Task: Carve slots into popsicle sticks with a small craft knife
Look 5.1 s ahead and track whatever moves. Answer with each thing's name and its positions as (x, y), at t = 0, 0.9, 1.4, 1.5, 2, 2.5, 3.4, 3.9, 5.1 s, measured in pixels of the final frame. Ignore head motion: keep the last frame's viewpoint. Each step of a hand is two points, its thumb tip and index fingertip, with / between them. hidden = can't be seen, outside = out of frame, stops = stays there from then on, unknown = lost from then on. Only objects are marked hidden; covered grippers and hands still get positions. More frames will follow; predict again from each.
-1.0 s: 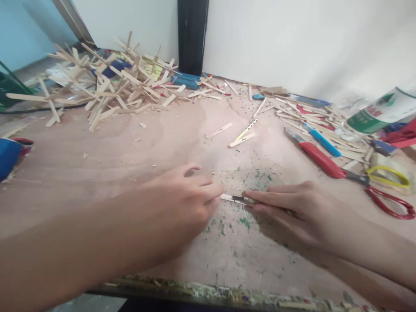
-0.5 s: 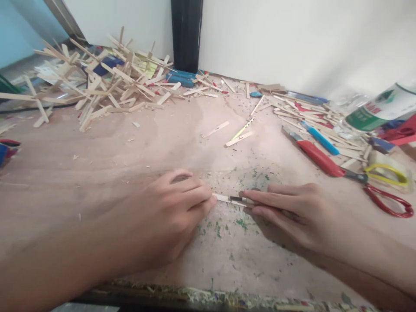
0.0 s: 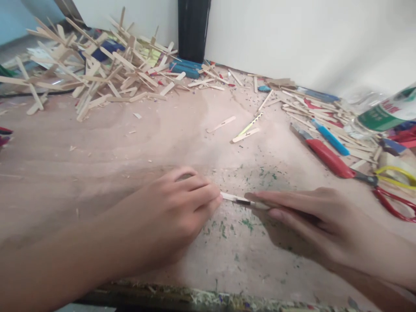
right hand: (270, 205)/(247, 201) (259, 198)/(241, 205) (257, 205)/(269, 211) (255, 206)/(269, 214) (250, 208)/(276, 220) (260, 204)/(260, 218) (261, 200)/(272, 224) (259, 200)/(262, 218) (258, 204)/(251, 210)

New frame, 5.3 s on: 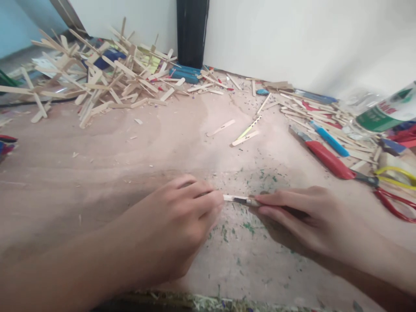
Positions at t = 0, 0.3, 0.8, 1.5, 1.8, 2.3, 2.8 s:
craft knife with olive-brown handle: (257, 204) (257, 203) (260, 205) outside outside (379, 198) (366, 205)
wooden popsicle stick: (231, 198) (231, 198) (237, 196) (232, 192) (221, 207) (241, 206) (275, 204)
left hand: (213, 218)/(215, 218) (207, 219)/(217, 215) (213, 221)/(225, 218) (251, 189)/(246, 182) (255, 200)/(244, 188) (256, 195)/(258, 194) (289, 191)/(295, 195)
right hand: (258, 205)/(249, 209) (259, 205)/(250, 209) (258, 204)/(249, 210) outside/(355, 205) unknown

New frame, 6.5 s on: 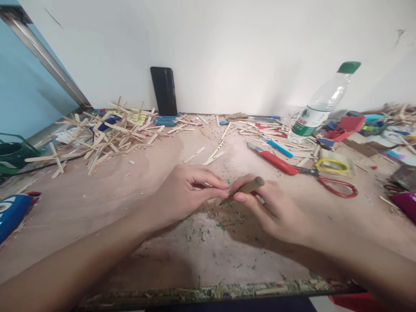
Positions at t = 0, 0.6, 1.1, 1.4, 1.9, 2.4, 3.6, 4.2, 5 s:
craft knife with olive-brown handle: (244, 190) (245, 188) (242, 184) (239, 183) (236, 181) (236, 180) (255, 176) (240, 182) (242, 187)
wooden popsicle stick: (225, 198) (226, 195) (226, 198) (226, 199) (228, 199) (229, 199) (222, 212) (217, 201) (217, 214)
left hand: (231, 195)/(233, 195) (229, 194)/(232, 193) (231, 194)/(229, 193) (232, 195)/(228, 193) (236, 194)/(225, 195) (232, 194)/(231, 196) (211, 211)/(208, 215) (213, 188)/(221, 189) (218, 205)/(218, 213)
right hand: (237, 192)/(234, 199) (238, 189)/(234, 198) (236, 186)/(233, 193) (229, 187)/(232, 192) (223, 186)/(227, 185) (224, 185)/(226, 182) (239, 176)/(247, 187) (227, 186)/(229, 191) (235, 186)/(235, 196)

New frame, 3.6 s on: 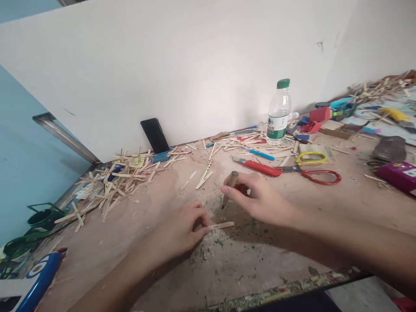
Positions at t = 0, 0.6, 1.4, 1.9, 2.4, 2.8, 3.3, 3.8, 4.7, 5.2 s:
craft knife with olive-brown handle: (229, 187) (221, 195) (219, 200) (223, 197) (218, 198) (218, 200) (221, 200) (214, 205) stops
wooden popsicle stick: (217, 226) (205, 217) (201, 228) (203, 224) (200, 223) (202, 226) (202, 226) (202, 227) (200, 226) (197, 226)
left hand: (207, 228)/(205, 232) (199, 206)/(208, 206) (201, 220)/(202, 227) (209, 217)/(203, 216) (208, 220)/(204, 215) (210, 224)/(206, 222) (210, 222)/(205, 222) (210, 224)/(206, 221) (208, 229)/(203, 222) (207, 226)/(202, 219)
right hand: (214, 191)/(228, 198) (209, 201)/(216, 205) (210, 201)/(218, 208) (219, 197)/(221, 205) (212, 200)/(215, 208) (210, 204)/(212, 213) (212, 204)/(216, 212) (205, 210)/(211, 217) unknown

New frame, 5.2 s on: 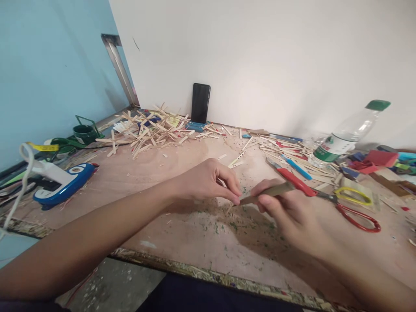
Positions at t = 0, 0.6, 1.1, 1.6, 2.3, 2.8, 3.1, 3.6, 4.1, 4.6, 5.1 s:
craft knife with olive-brown handle: (265, 193) (273, 193) (274, 193) (270, 185) (266, 190) (267, 190) (267, 190) (270, 189) (261, 196) (260, 196) (239, 177)
wooden popsicle stick: (233, 205) (233, 206) (235, 206) (228, 196) (230, 207) (227, 205) (231, 202) (222, 196) (233, 201) (231, 197) (220, 185)
left hand: (246, 210)/(238, 202) (243, 209)/(238, 203) (242, 205)/(237, 202) (237, 192)/(236, 192) (214, 207)/(214, 213) (215, 202)/(217, 208) (223, 195)/(223, 202) (224, 184)/(234, 187) (234, 188)/(242, 190) (235, 192)/(240, 196) (227, 186)/(227, 184)
right hand: (262, 195)/(254, 204) (265, 192)/(261, 209) (268, 193)/(253, 204) (263, 178)/(273, 204) (254, 186)/(264, 204) (253, 187)/(259, 203) (253, 186)/(260, 203) (260, 185)/(262, 201) (243, 196)/(247, 208) (245, 193)/(249, 208) (229, 173)/(231, 187)

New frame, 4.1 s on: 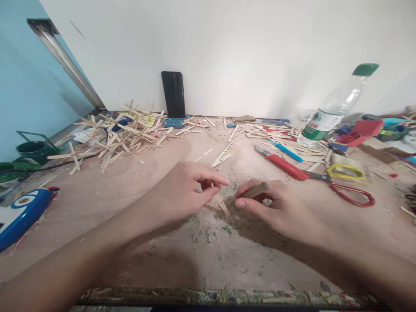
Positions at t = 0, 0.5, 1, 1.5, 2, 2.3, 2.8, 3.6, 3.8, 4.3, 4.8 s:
craft knife with olive-brown handle: (250, 194) (249, 195) (218, 180) (218, 174) (217, 174) (209, 187) (220, 176) (218, 177) (224, 174) stops
wooden popsicle stick: (221, 203) (217, 201) (202, 190) (197, 188) (197, 189) (196, 188) (195, 192) (199, 191) (201, 193) stops
left hand: (219, 188)/(230, 188) (221, 195)/(227, 198) (209, 189)/(210, 187) (207, 189)/(206, 185) (207, 189)/(206, 184) (205, 188)/(204, 183) (207, 194)/(205, 189) (208, 192)/(206, 190) (208, 192)/(206, 189) (208, 192)/(205, 193) (209, 193)/(206, 190)
right hand: (229, 199)/(238, 209) (230, 197)/(239, 209) (201, 181)/(213, 191) (200, 176)/(214, 186) (200, 176)/(212, 186) (193, 191)/(204, 197) (203, 178)/(211, 188) (203, 179)/(215, 189) (203, 178)/(216, 188) (200, 181)/(211, 193) (203, 181)/(211, 191)

